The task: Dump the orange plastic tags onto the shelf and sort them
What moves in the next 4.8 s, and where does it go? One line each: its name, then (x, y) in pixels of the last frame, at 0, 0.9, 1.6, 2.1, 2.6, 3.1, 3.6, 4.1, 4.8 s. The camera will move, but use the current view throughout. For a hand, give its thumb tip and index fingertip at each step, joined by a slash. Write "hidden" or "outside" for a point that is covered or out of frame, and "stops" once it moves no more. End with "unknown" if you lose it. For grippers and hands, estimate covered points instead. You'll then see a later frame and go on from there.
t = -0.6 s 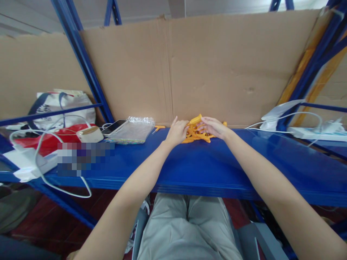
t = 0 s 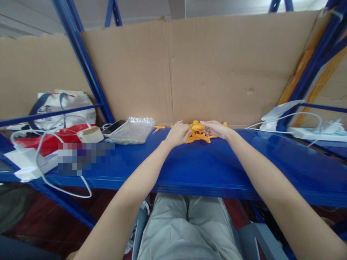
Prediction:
orange plastic cap: (198, 127) (198, 129) (194, 129) (194, 126) (194, 126) (195, 128) (195, 126) (209, 119) (236, 130)
orange T-handle with metal screw: (190, 129) (191, 131) (189, 130) (187, 128) (184, 131) (185, 129) (185, 131) (181, 130) (179, 127)
left hand: (190, 131)/(190, 132) (191, 134)/(189, 137) (190, 132)/(191, 132) (195, 128)/(191, 132) (192, 127)/(192, 130) (190, 130)/(191, 132) (192, 127)/(193, 128) (190, 126)/(189, 128) (186, 123)/(184, 124)
right hand: (196, 121)/(202, 128) (197, 132)/(195, 128) (193, 131)/(192, 131) (196, 126)/(192, 127) (197, 124)/(193, 127) (196, 130)/(192, 131) (199, 123)/(194, 125) (207, 120)/(206, 118) (234, 132)/(235, 131)

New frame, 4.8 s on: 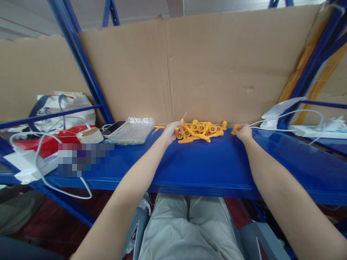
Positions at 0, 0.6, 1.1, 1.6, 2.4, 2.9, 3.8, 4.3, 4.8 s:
orange plastic cap: (236, 129) (230, 125) stops
orange T-handle with metal screw: (178, 126) (177, 122) (173, 119) (167, 123) (162, 128) (161, 130) stops
left hand: (185, 122)/(183, 123) (183, 120)/(180, 122) (177, 120)/(175, 123) unknown
right hand: (234, 131)/(235, 130) (227, 132)/(227, 130) (225, 130)/(225, 128) (226, 131)/(225, 130) (229, 132)/(227, 132) (230, 132)/(227, 131) (228, 126)/(227, 128) unknown

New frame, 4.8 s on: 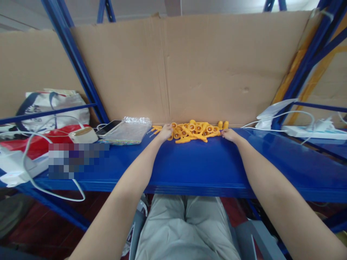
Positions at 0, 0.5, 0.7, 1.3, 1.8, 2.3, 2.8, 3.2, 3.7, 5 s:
orange plastic cap: hidden (185, 122) (192, 126) (193, 126) (193, 125) (195, 128) (193, 129) (192, 129) (192, 128) (206, 123)
orange T-handle with metal screw: (172, 126) (181, 124) (180, 124) (185, 127) (186, 126) (187, 128) (186, 129) (186, 129) (185, 130) (180, 130)
left hand: (173, 128)/(174, 128) (180, 127)/(186, 121) (188, 133)/(197, 127) (184, 127)/(188, 128) (184, 128)/(188, 128) (187, 131)/(187, 133) (186, 131)/(187, 133) (186, 132)/(187, 133) (188, 131)/(188, 132) (183, 129)/(182, 133)
right hand: (221, 132)/(219, 136) (201, 122)/(200, 122) (190, 133)/(187, 127) (192, 127)/(194, 126) (194, 124)/(195, 124) (194, 132)/(193, 127) (191, 131)/(189, 129) (190, 131)/(188, 129) (191, 130)/(189, 127) (204, 125)/(204, 122)

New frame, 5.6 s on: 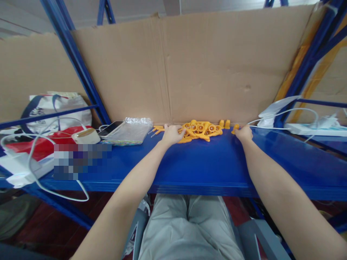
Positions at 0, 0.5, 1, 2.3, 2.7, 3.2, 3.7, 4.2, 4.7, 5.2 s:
orange T-handle with metal screw: (181, 130) (181, 130) (180, 128) (157, 130) stops
orange T-handle with metal screw: hidden hidden hidden hidden hidden hidden hidden hidden (186, 127) (183, 113)
left hand: (184, 129)/(182, 133) (184, 129)/(182, 134) (181, 127)/(182, 127) (163, 132)/(164, 129) (164, 134)/(163, 130) (178, 130)/(181, 126) (185, 136)/(189, 131) (187, 136)/(189, 133) (186, 133)/(187, 132) (172, 112)/(181, 117)
right hand: (235, 130)/(238, 128) (230, 132)/(230, 129) unknown

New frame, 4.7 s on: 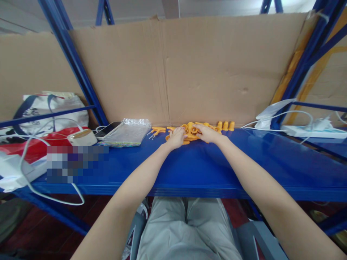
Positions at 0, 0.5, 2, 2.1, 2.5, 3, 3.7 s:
orange plastic cap: (191, 127) (191, 125) (191, 130) (191, 130) (205, 121) (214, 124) (223, 128)
orange T-handle with metal screw: (184, 129) (181, 115) (183, 132) (183, 132) (178, 131) (177, 130) (175, 126)
left hand: (185, 135)/(185, 134) (171, 114)/(179, 118) (187, 131)/(185, 135) (187, 132)/(184, 135) (185, 132)/(180, 137) (177, 131)/(177, 134) (175, 127)/(176, 127)
right hand: (198, 133)/(190, 126) (190, 129)/(188, 124) (191, 133)/(189, 130) (192, 133)/(190, 130) (208, 123)/(206, 121) unknown

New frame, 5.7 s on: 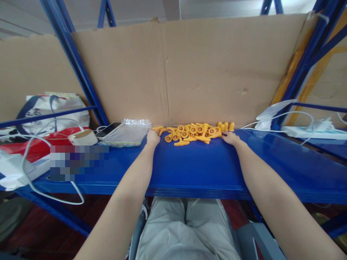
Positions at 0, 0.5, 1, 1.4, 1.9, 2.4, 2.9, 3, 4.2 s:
orange plastic cap: (168, 139) (168, 139) (168, 135) (166, 121) (185, 127) (189, 129) (192, 126) (193, 125) (221, 117)
orange T-handle with metal screw: hidden hidden (167, 132) (164, 124) (171, 123) (179, 129) (182, 129) (182, 129) (177, 125)
left hand: (157, 136)/(159, 134) (161, 132)/(163, 129) (170, 133)/(168, 130) (166, 123)/(165, 115) (180, 130)/(187, 121) (180, 131)/(183, 130) (184, 130)/(185, 132) (185, 129)/(186, 131) (181, 125)/(179, 130)

